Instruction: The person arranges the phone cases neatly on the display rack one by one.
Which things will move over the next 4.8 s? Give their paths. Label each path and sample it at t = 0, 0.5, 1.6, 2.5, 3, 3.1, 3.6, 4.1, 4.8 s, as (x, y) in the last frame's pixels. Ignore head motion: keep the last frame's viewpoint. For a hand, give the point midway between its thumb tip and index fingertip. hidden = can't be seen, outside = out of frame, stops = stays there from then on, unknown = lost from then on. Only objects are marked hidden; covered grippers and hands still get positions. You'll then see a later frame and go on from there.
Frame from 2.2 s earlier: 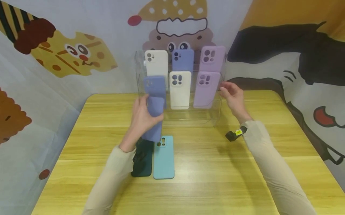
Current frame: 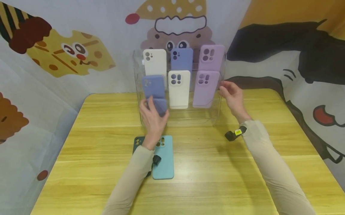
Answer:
dark green phone case: (142, 156) (142, 156) (142, 156) (142, 156) (140, 157) (141, 154) (152, 142) (174, 123) (187, 104)
left hand: (160, 103) (158, 106) (146, 136) (145, 143) (144, 144) (145, 141) (155, 128) (176, 111) (189, 93)

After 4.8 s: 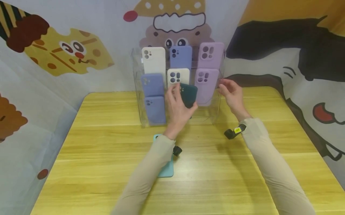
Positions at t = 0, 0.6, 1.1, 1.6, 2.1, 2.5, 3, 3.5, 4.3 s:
dark green phone case: (186, 102) (184, 104) (183, 106) stops
left hand: (188, 92) (186, 96) (184, 100) (184, 100) (181, 108) (171, 122) (164, 141) (165, 146) (166, 147)

